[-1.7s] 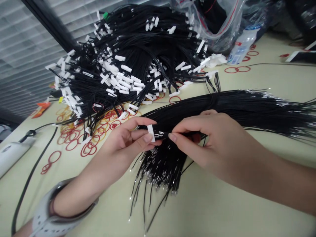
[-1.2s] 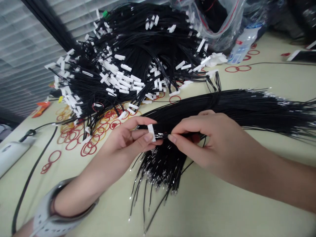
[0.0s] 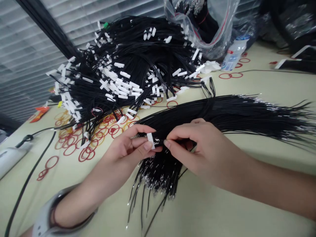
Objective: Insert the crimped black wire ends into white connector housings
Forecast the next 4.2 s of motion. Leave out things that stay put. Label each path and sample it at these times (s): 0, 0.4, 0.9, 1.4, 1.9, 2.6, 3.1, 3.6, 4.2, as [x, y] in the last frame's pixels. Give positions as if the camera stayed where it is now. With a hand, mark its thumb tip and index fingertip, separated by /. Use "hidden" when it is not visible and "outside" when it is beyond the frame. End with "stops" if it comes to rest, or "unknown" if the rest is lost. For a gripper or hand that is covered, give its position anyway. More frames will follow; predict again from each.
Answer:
white connector housing: [151, 140] [151, 140] [152, 141] [154, 142] [154, 145] [156, 147] [156, 146] [156, 147] [158, 147]
left hand: [155, 143]/[155, 133] [156, 141]/[155, 131] [155, 141]/[156, 132] [158, 143]/[158, 135] [161, 146]/[161, 139] [162, 147]/[163, 140] [161, 149]/[161, 139] [165, 148]/[164, 141] [164, 149]/[162, 141]

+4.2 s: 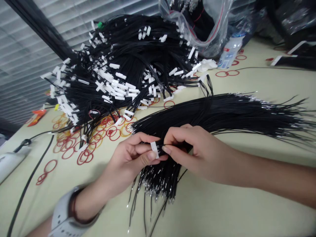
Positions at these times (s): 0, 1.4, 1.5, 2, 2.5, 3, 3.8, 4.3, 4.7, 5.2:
white connector housing: [155, 149] [155, 146] [155, 146] [157, 149] [158, 153] [155, 143] [150, 137] [151, 139] [152, 142] [152, 142]
black wire with crimped end: [161, 147] [162, 144] [161, 144] [163, 148] [164, 152] [160, 143] [162, 131] [160, 137] [160, 139] [161, 136]
left hand: [160, 151]/[158, 143] [162, 146]/[164, 138] [162, 146]/[164, 138] [162, 152]/[167, 141] [164, 159]/[167, 143] [158, 151]/[163, 135] [155, 140]/[156, 142] [156, 142]/[157, 143] stops
right hand: [166, 148]/[172, 155] [169, 143]/[171, 152] [169, 143]/[171, 153] [168, 150]/[171, 157] [168, 149]/[167, 159] [165, 142]/[163, 150] [169, 132]/[167, 138] [166, 137]/[169, 146] [166, 139]/[170, 148] [169, 138]/[165, 145]

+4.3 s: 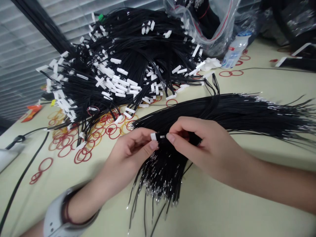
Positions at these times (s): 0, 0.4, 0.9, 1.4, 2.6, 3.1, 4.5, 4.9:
white connector housing: [154, 138] [155, 141] [156, 141] [156, 142] [156, 143] stops
black wire with crimped end: [165, 136] [164, 139] [165, 135] [163, 139] [163, 145] [161, 148] [166, 138] [165, 139]
right hand: [171, 136]/[174, 146] [171, 139]/[175, 148] [174, 137]/[170, 144] [175, 138]/[168, 141] [172, 141]/[171, 146] [171, 144]/[163, 143] [179, 142]/[166, 125] unknown

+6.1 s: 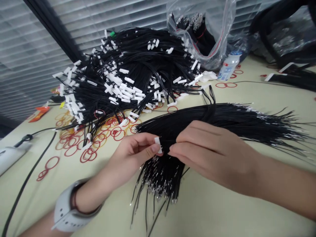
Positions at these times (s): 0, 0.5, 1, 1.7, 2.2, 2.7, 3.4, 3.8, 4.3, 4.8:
white connector housing: [158, 145] [157, 146] [155, 144] [156, 146] [156, 147] [157, 147] [161, 151] [162, 154] stops
black wire with crimped end: [167, 153] [166, 149] [169, 142] [167, 145] [166, 144] [164, 145] [166, 151] [166, 153] [166, 154] [165, 156]
left hand: [163, 146]/[163, 144] [163, 146]/[162, 147] [162, 145]/[159, 142] [161, 145]/[161, 145] [162, 147]/[163, 146] [161, 145]/[163, 147] [163, 150]/[165, 152] [157, 155]/[164, 158] [158, 155]/[166, 157] [154, 158]/[166, 160]
right hand: [177, 148]/[171, 151] [175, 148]/[172, 151] [183, 140]/[178, 147] [179, 142]/[168, 144] [174, 143]/[173, 149] [171, 144]/[170, 149] [179, 149]/[172, 156] [175, 152]/[173, 162] [173, 153]/[171, 158] [172, 160]/[172, 166]

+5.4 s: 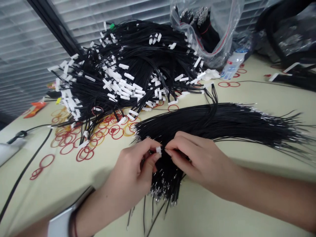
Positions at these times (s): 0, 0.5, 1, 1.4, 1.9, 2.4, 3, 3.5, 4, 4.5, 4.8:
white connector housing: [159, 151] [155, 147] [157, 149] [158, 151] [159, 153] [161, 150] [161, 153] [158, 146] [158, 145] [162, 148] [162, 149]
black wire with crimped end: [164, 150] [163, 147] [164, 148] [164, 150] [163, 153] [166, 152] [166, 156] [166, 154] [175, 141] [171, 149] [171, 148]
left hand: [156, 153]/[164, 155] [158, 146]/[160, 147] [160, 150]/[162, 148] [161, 151]/[163, 150] [163, 152]/[165, 150] [159, 153]/[166, 153] [159, 156]/[167, 154] [161, 145]/[163, 148] [165, 150]/[167, 149] [166, 150]/[170, 152] [166, 151]/[170, 151]
right hand: [173, 148]/[170, 154] [176, 151]/[171, 154] [179, 151]/[178, 158] [179, 156]/[173, 157] [178, 153]/[172, 161] [175, 150]/[173, 153] [174, 152]/[169, 159] [174, 147]/[172, 149] [184, 139]/[181, 148] [182, 151]/[178, 153] [182, 149]/[177, 154]

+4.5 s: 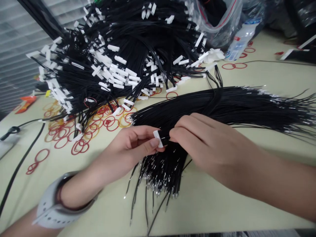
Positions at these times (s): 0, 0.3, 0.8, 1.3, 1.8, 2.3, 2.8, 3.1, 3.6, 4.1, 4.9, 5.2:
white connector housing: [158, 138] [158, 139] [157, 138] [160, 141] [157, 137] [157, 137] [157, 138] [158, 138] [158, 138] [163, 145] [150, 134] [150, 134]
black wire with crimped end: [167, 138] [167, 137] [165, 140] [166, 139] [176, 138] [175, 132] [164, 139] [164, 137] [164, 138] [171, 144] hidden hidden
left hand: [162, 140]/[166, 142] [162, 141]/[166, 141] [160, 139]/[165, 139] [163, 143]/[169, 146] [161, 135]/[165, 138] [160, 134]/[164, 136] [161, 137]/[166, 138] [161, 138]/[166, 140] [162, 139]/[167, 143] [168, 147]/[173, 142] [155, 134]/[158, 132] [154, 135]/[158, 132]
right hand: [180, 140]/[175, 143] [179, 138]/[174, 143] [179, 143]/[172, 147] [180, 132]/[170, 138] [191, 137]/[193, 141] [186, 129]/[183, 138] [179, 138]/[170, 142] [177, 139]/[169, 143] [175, 138]/[172, 141] [181, 141]/[183, 145] [188, 149]/[181, 163] [178, 147]/[175, 153]

